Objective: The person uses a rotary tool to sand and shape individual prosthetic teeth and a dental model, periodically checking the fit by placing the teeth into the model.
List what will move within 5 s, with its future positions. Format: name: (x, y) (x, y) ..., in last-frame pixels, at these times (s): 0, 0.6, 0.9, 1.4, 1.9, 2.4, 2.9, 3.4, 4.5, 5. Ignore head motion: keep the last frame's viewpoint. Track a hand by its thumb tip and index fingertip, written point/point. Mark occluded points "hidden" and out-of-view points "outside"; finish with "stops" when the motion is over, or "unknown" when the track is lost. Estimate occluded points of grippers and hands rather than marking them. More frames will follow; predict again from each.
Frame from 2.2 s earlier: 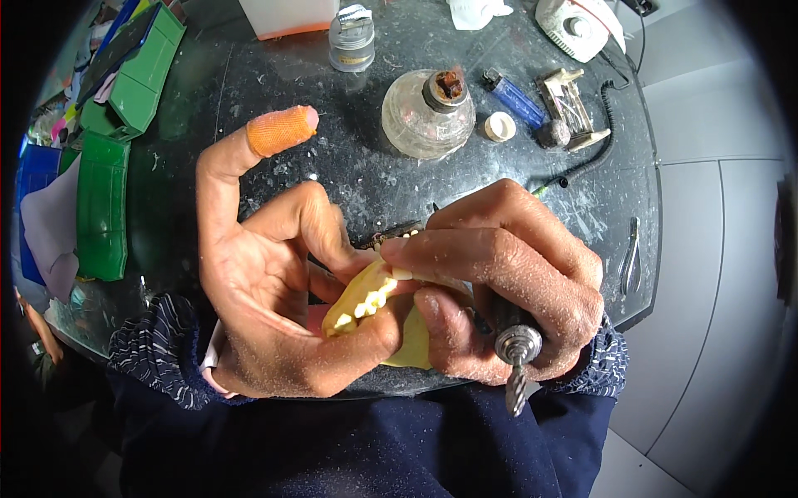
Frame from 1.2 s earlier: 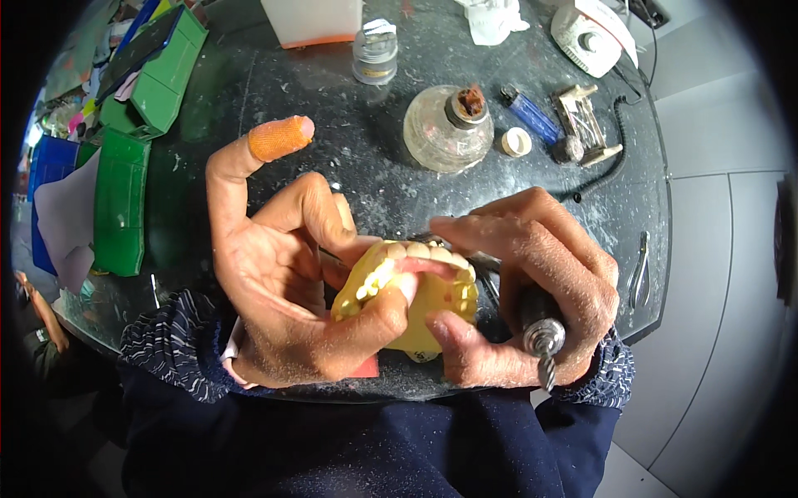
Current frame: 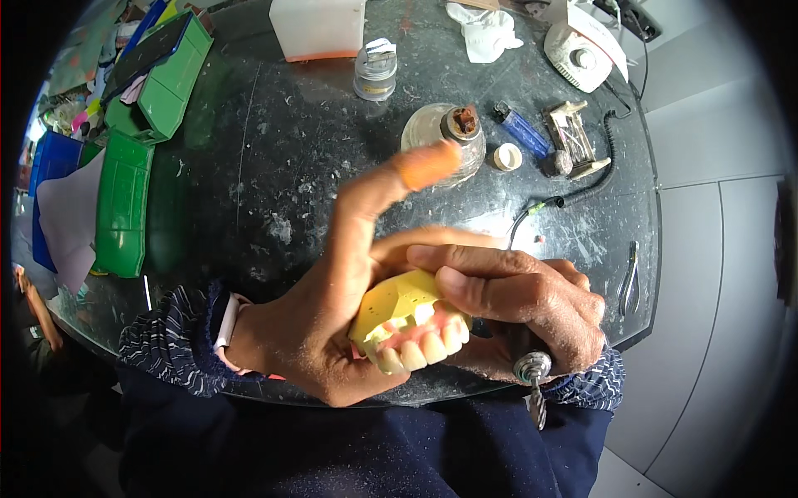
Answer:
yellow dental model: (409, 321) (414, 291) (405, 297) (419, 347) (422, 344) (422, 334) (408, 343) (412, 343) (405, 339) (411, 344)
black rotary tool handpiece: (527, 344) (553, 339) (577, 323) (533, 357) (517, 351) (513, 336) (511, 344) (512, 340) (521, 337) (519, 343)
left hand: (446, 351)/(406, 131) (409, 337)/(407, 169) (351, 215)/(424, 178) (407, 317)/(429, 209) (418, 350)/(400, 191) (416, 332)/(410, 203) (403, 309)/(395, 194) (392, 289)/(395, 197) (386, 252)/(443, 220) (396, 266)/(420, 208)
right hand: (438, 324)/(449, 278) (443, 303)/(480, 265) (496, 276)/(501, 253) (411, 359)/(428, 359) (394, 355)/(413, 373) (396, 347)/(419, 348) (404, 345)/(418, 341) (413, 351)/(419, 355) (415, 337)/(435, 283) (414, 336)/(434, 295)

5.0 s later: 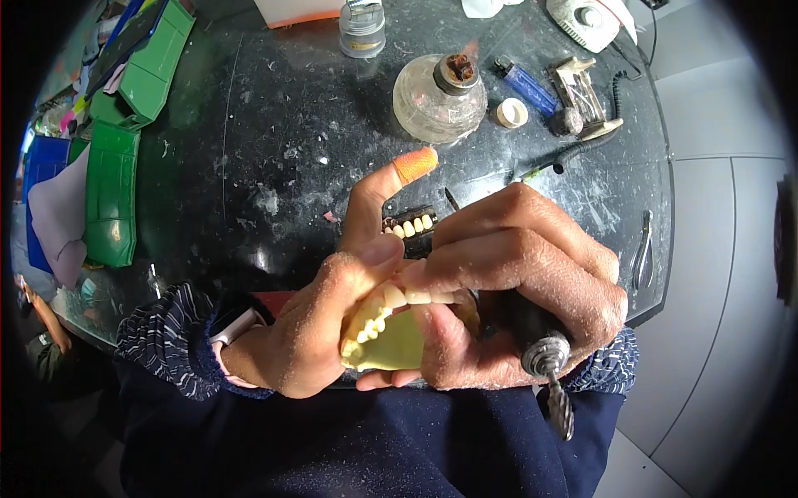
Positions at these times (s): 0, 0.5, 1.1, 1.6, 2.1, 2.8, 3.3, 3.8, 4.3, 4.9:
yellow dental model: (399, 326) (406, 343) (410, 347) (406, 361) (404, 354) (393, 338) (402, 333) (411, 345) (418, 316) (415, 309)
black rotary tool handpiece: (531, 326) (516, 325) (504, 294) (499, 314) (498, 313) (478, 305) (478, 309) (486, 312) (492, 300) (485, 298)
left hand: (377, 232)/(410, 167) (397, 253)/(420, 136) (412, 269)/(419, 114) (400, 366)/(428, 135) (434, 294)/(419, 101) (378, 355)/(398, 108) (392, 309)/(435, 121) (398, 319)/(444, 125) (365, 249)/(377, 81) (365, 315)/(360, 69)
right hand: (400, 318)/(422, 267) (374, 368)/(389, 351) (387, 387)/(408, 383) (372, 394)/(386, 398) (374, 373)/(388, 398) (406, 359)/(412, 363) (398, 338)/(402, 356) (403, 358)/(413, 364) (380, 370)/(421, 351) (376, 373)/(421, 344)

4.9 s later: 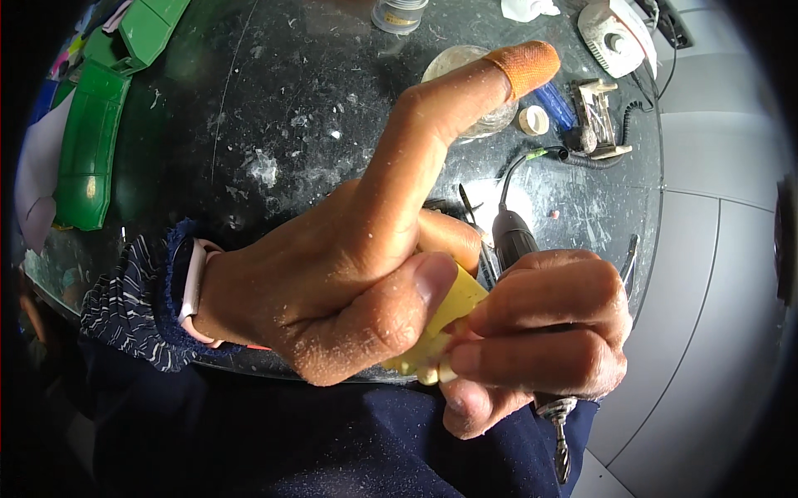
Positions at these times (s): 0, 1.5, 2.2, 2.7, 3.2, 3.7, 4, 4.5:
yellow dental model: (446, 314) (296, 114) stops
black rotary tool handpiece: (534, 311) (662, 358) (648, 320) (591, 331) (572, 324) (571, 318) (590, 323) (596, 316)
ivory prosthetic tooth: (446, 371) (583, 436) (595, 379) (553, 377) (565, 377) (577, 372) (581, 384) (568, 366)
left hand: (430, 327)/(445, 42) (633, 452)/outside (670, 402)/outside (616, 378)/outside (596, 379)/outside (598, 386)/outside (594, 409)/outside (636, 377)/outside
right hand: (407, 383)/(464, 354) (567, 399)/(600, 418) (629, 372)/(641, 258) (475, 443)/(580, 305) (476, 412)/(560, 318) (477, 409)/(566, 312) (483, 413)/(587, 316) (485, 426)/(589, 311)

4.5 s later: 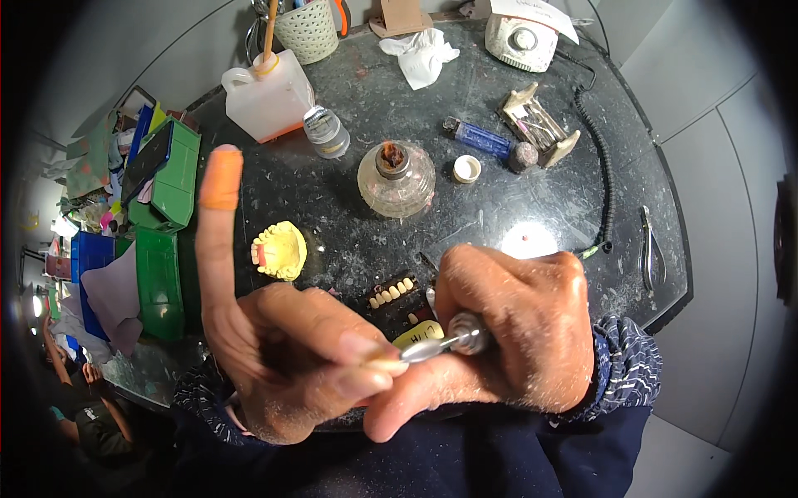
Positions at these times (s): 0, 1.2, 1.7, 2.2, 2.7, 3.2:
black rotary tool handpiece: (479, 329) (519, 345) (476, 348) (470, 346) stops
ivory prosthetic tooth: (385, 365) (381, 364) (376, 379) (369, 375) (376, 381) (382, 377)
left hand: (368, 362)/(232, 180) (423, 384)/(252, 156) (403, 388)/(194, 183) (406, 403)/(182, 198) (398, 398)/(184, 197) (400, 393)/(205, 190)
right hand: (380, 417)/(467, 326) (388, 437)/(449, 318) (397, 405)/(472, 332) (398, 397)/(463, 329) (394, 400)/(458, 329) (399, 401)/(468, 330)

